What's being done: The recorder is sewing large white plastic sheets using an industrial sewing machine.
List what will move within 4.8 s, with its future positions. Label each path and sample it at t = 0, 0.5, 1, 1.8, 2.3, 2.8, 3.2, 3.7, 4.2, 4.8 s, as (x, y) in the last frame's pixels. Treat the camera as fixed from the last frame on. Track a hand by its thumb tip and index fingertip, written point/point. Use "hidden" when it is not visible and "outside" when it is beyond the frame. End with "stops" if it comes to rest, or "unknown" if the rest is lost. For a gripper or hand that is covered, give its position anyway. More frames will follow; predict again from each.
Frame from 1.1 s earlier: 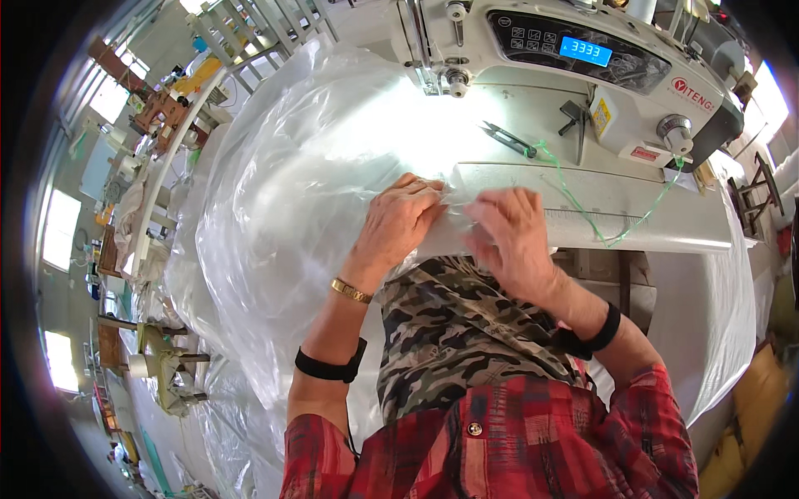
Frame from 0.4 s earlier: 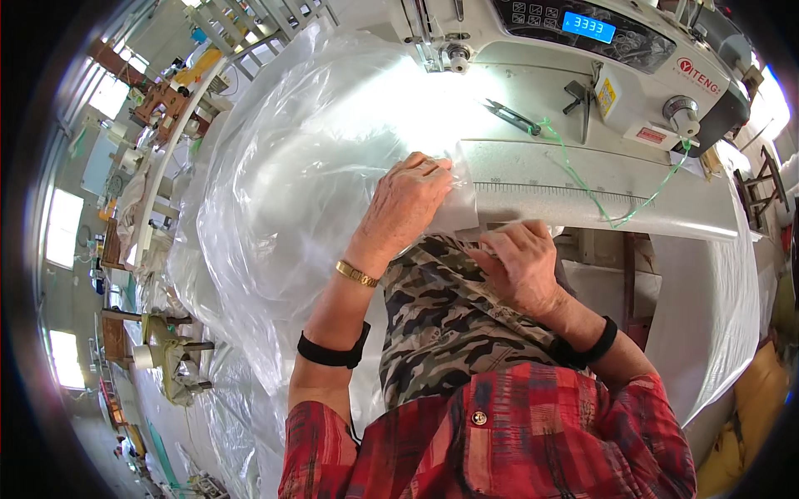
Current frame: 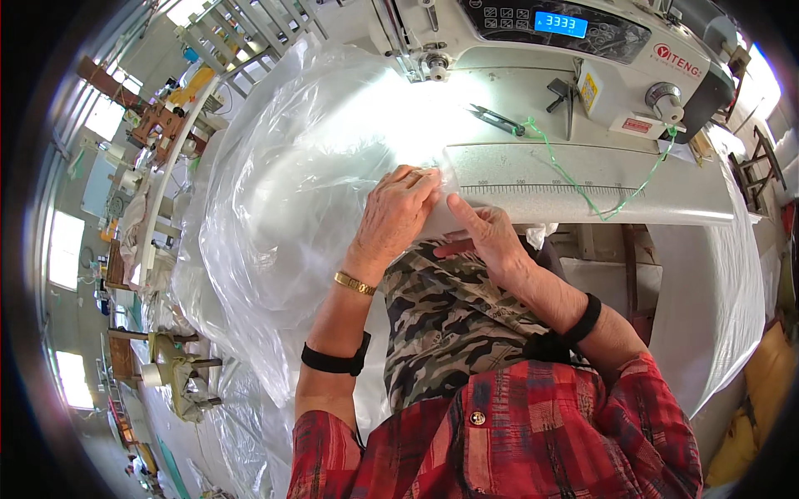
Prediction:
large translucent white plastic sheet: (306, 187) (297, 205) (297, 215) (299, 218) (301, 217) (303, 217) (302, 218) (299, 202) (277, 223) (288, 208)
left hand: (432, 194)/(434, 185) (441, 214)/(448, 188) (446, 226)/(449, 208) (445, 233)/(452, 222) (446, 240)/(454, 225) (446, 238)/(457, 224) (445, 232)/(451, 221) (434, 230)/(438, 225) (447, 194)/(445, 193) (438, 138)/(437, 134)
right hand: (453, 200)/(440, 227) (463, 210)/(475, 224) (463, 230)/(467, 216) (484, 213)/(460, 182) (479, 225)/(452, 195) (478, 228)/(447, 203) (479, 221)/(447, 198) (446, 159)/(439, 137) (460, 154)/(447, 132) (464, 145)/(449, 128)

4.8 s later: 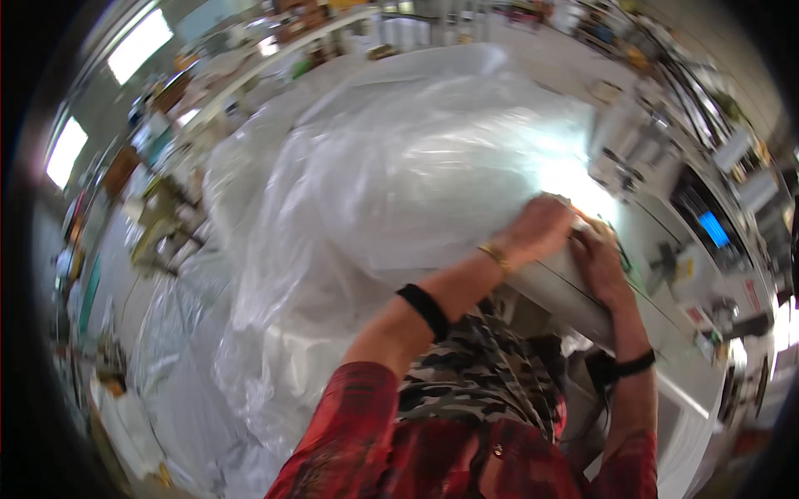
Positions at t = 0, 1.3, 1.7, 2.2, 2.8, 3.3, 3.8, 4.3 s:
large translucent white plastic sheet: (399, 181) (402, 150) (402, 145) (395, 136) (443, 164) (471, 219) (471, 265) (500, 259)
black thread snips: (622, 256) (593, 229) (570, 204) (612, 240) hidden hidden hidden hidden
left hand: (566, 225)/(566, 222) (513, 156)/(507, 159) (508, 165)/(504, 163) (504, 162)/(502, 160) (572, 300)/(577, 282) (402, 154)/(394, 139) (267, 177)/(268, 184) (355, 163)/(315, 127)
right hand: (579, 245)/(577, 224) (589, 238)/(594, 241) (556, 217)/(560, 209) (601, 248)/(610, 235) (493, 333)/(516, 274) (629, 356)/(624, 333) (651, 385)/(681, 371) (684, 395)/(680, 369)

